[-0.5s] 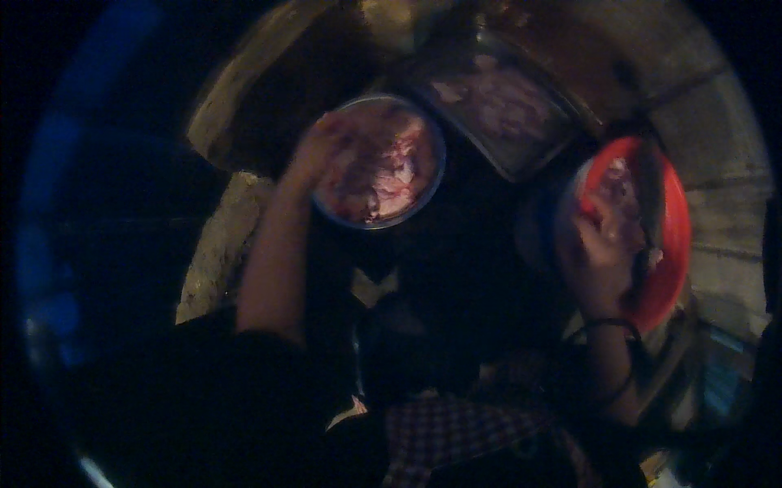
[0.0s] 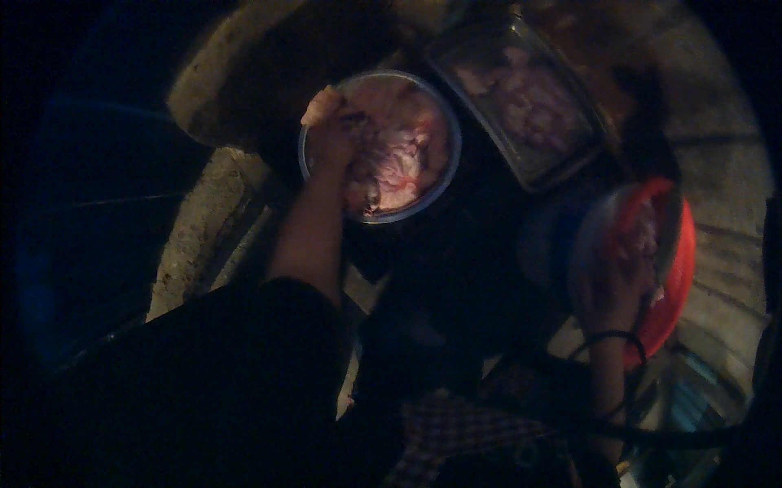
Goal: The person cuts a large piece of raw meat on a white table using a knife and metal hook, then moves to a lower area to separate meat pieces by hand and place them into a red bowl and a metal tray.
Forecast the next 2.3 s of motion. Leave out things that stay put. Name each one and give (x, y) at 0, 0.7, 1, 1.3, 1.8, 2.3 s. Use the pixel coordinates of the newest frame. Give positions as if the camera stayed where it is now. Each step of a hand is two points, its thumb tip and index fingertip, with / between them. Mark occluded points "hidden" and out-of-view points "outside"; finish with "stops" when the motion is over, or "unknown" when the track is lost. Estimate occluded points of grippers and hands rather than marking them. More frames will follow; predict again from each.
stringy piece of raw meat: hidden hidden (339, 144) (340, 141) (305, 88) (293, 11)
left hand: (363, 123)/(357, 109) (393, 144)/(384, 132) (350, 143)/(341, 136) (353, 138)/(343, 130) (297, 69)/(310, 62) (267, 5)/outside
right hand: (593, 277)/(600, 252) (597, 276)/(605, 251) (598, 283)/(607, 258) (597, 280)/(606, 254) (593, 269)/(600, 242) (591, 265)/(599, 235)

